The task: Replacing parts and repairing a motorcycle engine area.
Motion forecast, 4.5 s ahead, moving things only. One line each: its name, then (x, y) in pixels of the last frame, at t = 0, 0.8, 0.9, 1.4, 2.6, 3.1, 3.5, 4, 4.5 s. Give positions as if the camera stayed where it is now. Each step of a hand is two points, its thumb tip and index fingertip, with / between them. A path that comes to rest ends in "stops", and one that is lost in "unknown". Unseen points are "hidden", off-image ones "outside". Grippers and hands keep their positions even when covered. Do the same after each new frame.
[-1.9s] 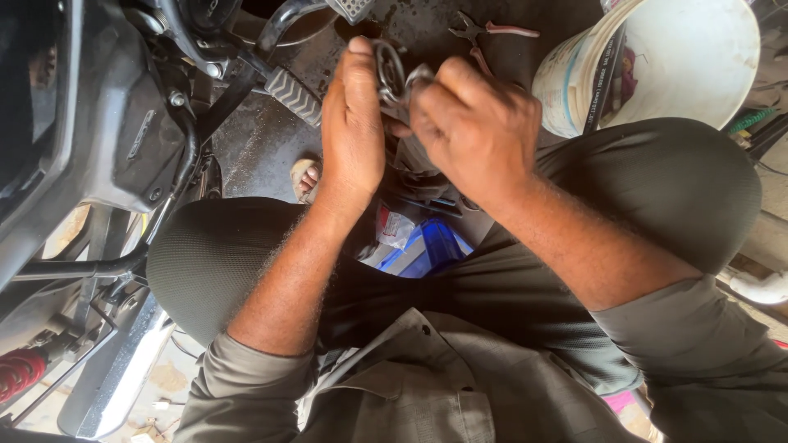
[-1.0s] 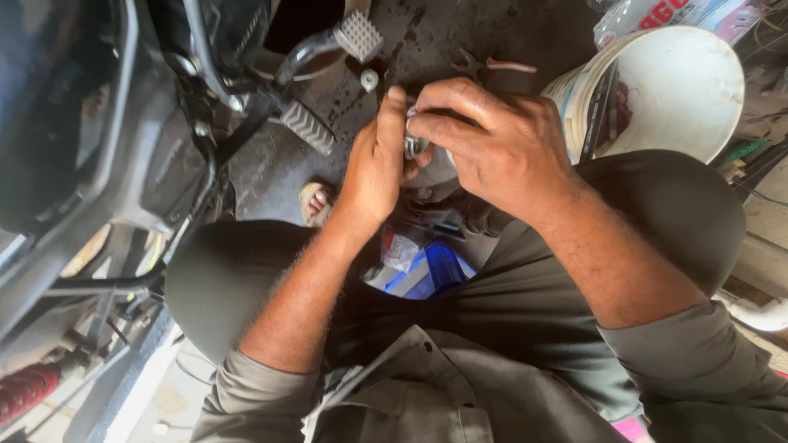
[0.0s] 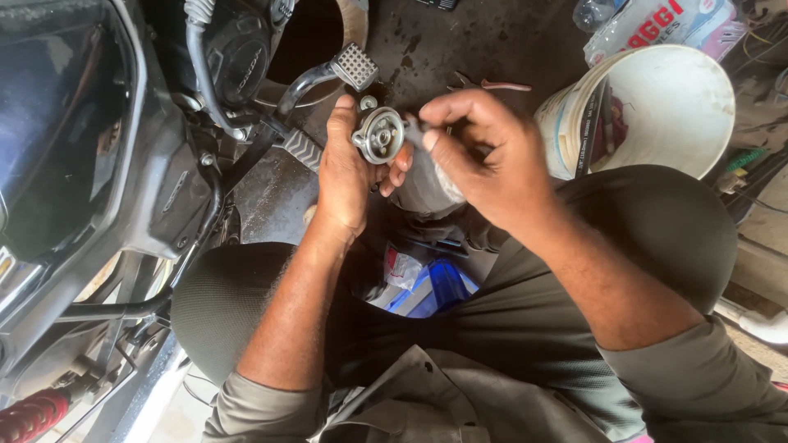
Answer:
round metal oil filter cover: (380, 135) (364, 137) (341, 128) (368, 124) (316, 48) (285, 18) hidden hidden hidden
dark grey cloth rag: (431, 185) (416, 183) (419, 173) (405, 199) stops
left hand: (335, 99)/(402, 134) (322, 97)/(386, 143) (299, 91)/(376, 132) (328, 98)/(389, 118) (301, 73)/(296, 58) (286, 54)/(274, 39) (282, 45)/(273, 35) (285, 49)/(280, 38) (278, 49)/(279, 38)
right hand: (427, 137)/(426, 125) (420, 188)/(423, 178) (436, 229)/(436, 227) (397, 182)/(400, 153) (333, 36)/(328, 11) (306, 8)/outside outside outside outside

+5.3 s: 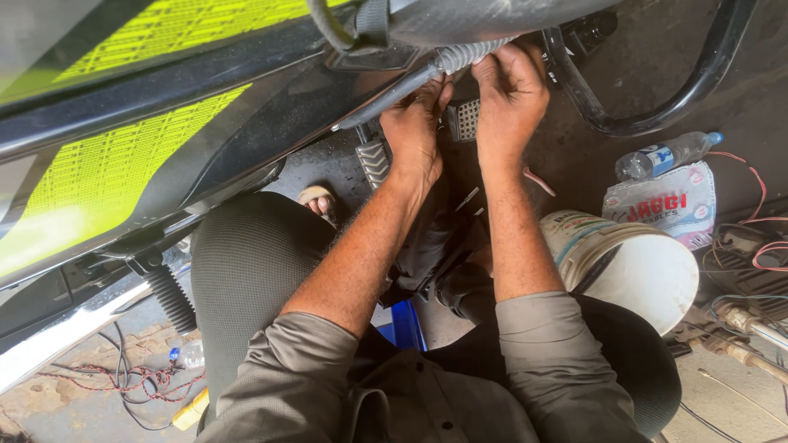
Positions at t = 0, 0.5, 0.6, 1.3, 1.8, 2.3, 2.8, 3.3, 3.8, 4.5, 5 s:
round metal oil filter cover: hidden hidden hidden hidden hidden hidden (480, 46) (468, 54) (464, 54) (469, 54) (471, 56)
left hand: (433, 80)/(435, 67) (445, 75)/(444, 62) (451, 72)/(447, 58) (440, 70)/(440, 63) (447, 70)/(448, 61) (448, 68)/(454, 57) (447, 68)/(462, 60) (441, 70)/(454, 61) stops
right hand: (478, 58)/(483, 49) (484, 56)/(489, 42) (487, 56)/(489, 41) (461, 59)/(479, 39) (464, 56)/(491, 30) (465, 53)/(477, 45) (458, 55)/(474, 47) (485, 51)/(492, 43) (482, 59)/(489, 56) (500, 50)/(469, 70) (443, 93)/(449, 78)

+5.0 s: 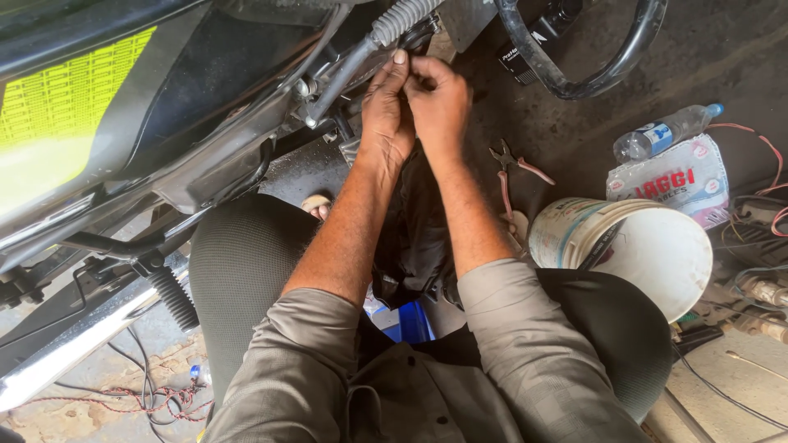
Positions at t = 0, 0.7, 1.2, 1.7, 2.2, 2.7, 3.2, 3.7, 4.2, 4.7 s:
dark grey cloth rag: (419, 231) (419, 231) (419, 231) (419, 231) (419, 231) (419, 231) (419, 231) (419, 231) (422, 221) (423, 339)
left hand: (398, 57)/(407, 50) (400, 55)/(411, 56) (398, 57)/(411, 54) (388, 64)/(403, 58) (388, 63)/(405, 57) (388, 60)/(406, 54) (389, 61)/(405, 53) (390, 75)/(402, 61) (405, 195)/(400, 168) (414, 242)/(395, 225)
right hand: (404, 77)/(407, 61) (411, 63)/(414, 57) (409, 57)/(408, 66) (400, 62)/(407, 57) (405, 59)/(409, 57) (406, 58)/(406, 62) (406, 55)/(410, 62) (404, 57)/(412, 60) (433, 188)/(436, 190) (403, 291)/(425, 272)

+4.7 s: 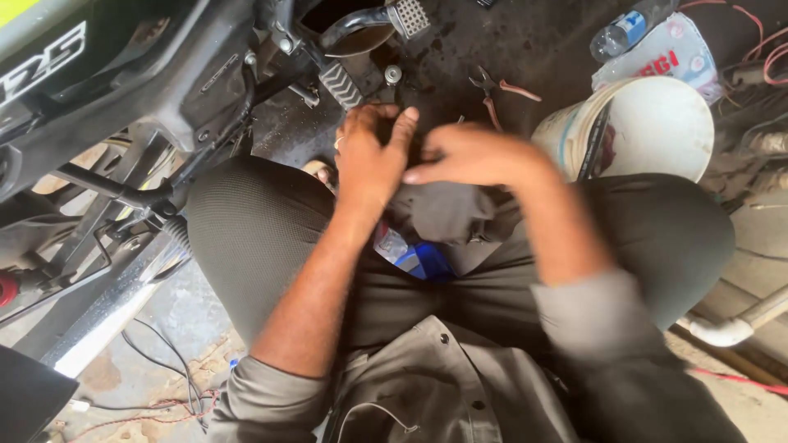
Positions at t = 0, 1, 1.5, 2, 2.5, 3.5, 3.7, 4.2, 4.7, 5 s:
dark grey cloth rag: (443, 207) (424, 203) (431, 233) (416, 219) (417, 225) (410, 200) stops
blue T-handle socket wrench: hidden (476, 139) (476, 139) (481, 126) (459, 121) (499, 14) (505, 2) outside outside outside
left hand: (413, 112)/(390, 109) (427, 186)/(403, 173) (429, 251)/(426, 239) (428, 247)/(429, 247) (433, 246)/(433, 243) outside outside outside outside (465, 22)/(466, 11)
right hand: (414, 181)/(433, 166) (426, 146)/(441, 156) (445, 174)/(450, 179) (438, 180)/(448, 185) (435, 181)/(450, 175) (563, 62)/(526, 66) (508, 89)/(518, 73) (497, 87)/(503, 72) (500, 87)/(507, 68) (500, 93)/(513, 75)

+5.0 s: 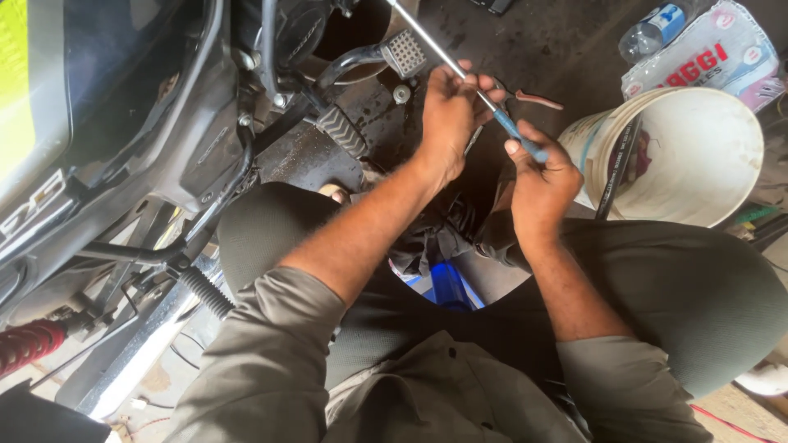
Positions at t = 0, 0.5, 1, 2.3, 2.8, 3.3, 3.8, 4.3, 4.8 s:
blue T-handle socket wrench: (483, 96) (467, 106) (471, 106) (457, 109) (451, 113) (459, 116) (455, 123) (439, 137) (419, 146)
left hand: (467, 73)/(469, 60) (464, 79)/(462, 67) (483, 84)/(483, 80) (456, 44)/(460, 50) (452, 45)/(454, 48) (454, 40)/(454, 45) (456, 54)/(452, 56) (443, 71)/(429, 64) (426, 70)/(425, 68)
right hand: (509, 143)/(521, 125) (506, 152)/(505, 128) (536, 128)/(547, 139) (493, 155)/(560, 116) (526, 147)/(553, 127) (509, 147)/(555, 128) (513, 142)/(500, 159) (503, 147)/(492, 170) (481, 158)/(484, 135)

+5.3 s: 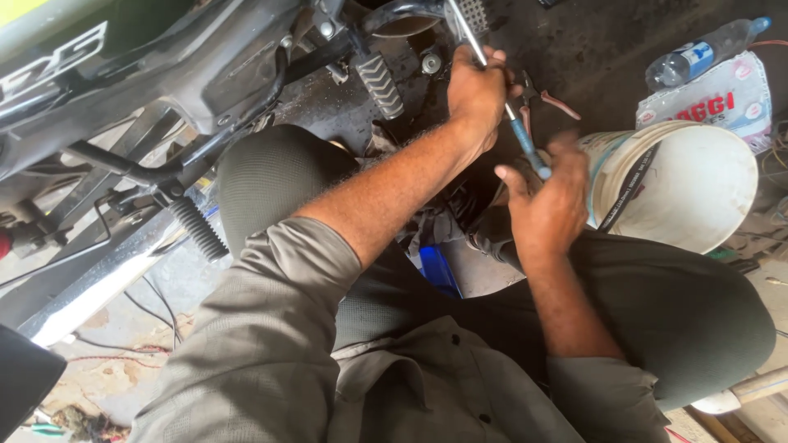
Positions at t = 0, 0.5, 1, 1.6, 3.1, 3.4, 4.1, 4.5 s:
blue T-handle socket wrench: (511, 116) (509, 116) (506, 111) (500, 108) (543, 73) (544, 80) (532, 80) (512, 94)
left hand: (498, 55)/(494, 56) (489, 44)/(486, 45) (484, 27)/(481, 29) (479, 24)/(472, 22) (529, 13)/(525, 3) (531, 10)/(527, 2) (511, 3)/outside (494, 43)/(488, 33)
right hand: (533, 153)/(540, 159) (519, 169)/(542, 151) (503, 167)/(539, 143) (541, 148)/(536, 146) (535, 127)/(557, 109) (569, 138)/(545, 132) (546, 135)/(549, 125) (531, 145)/(543, 132)

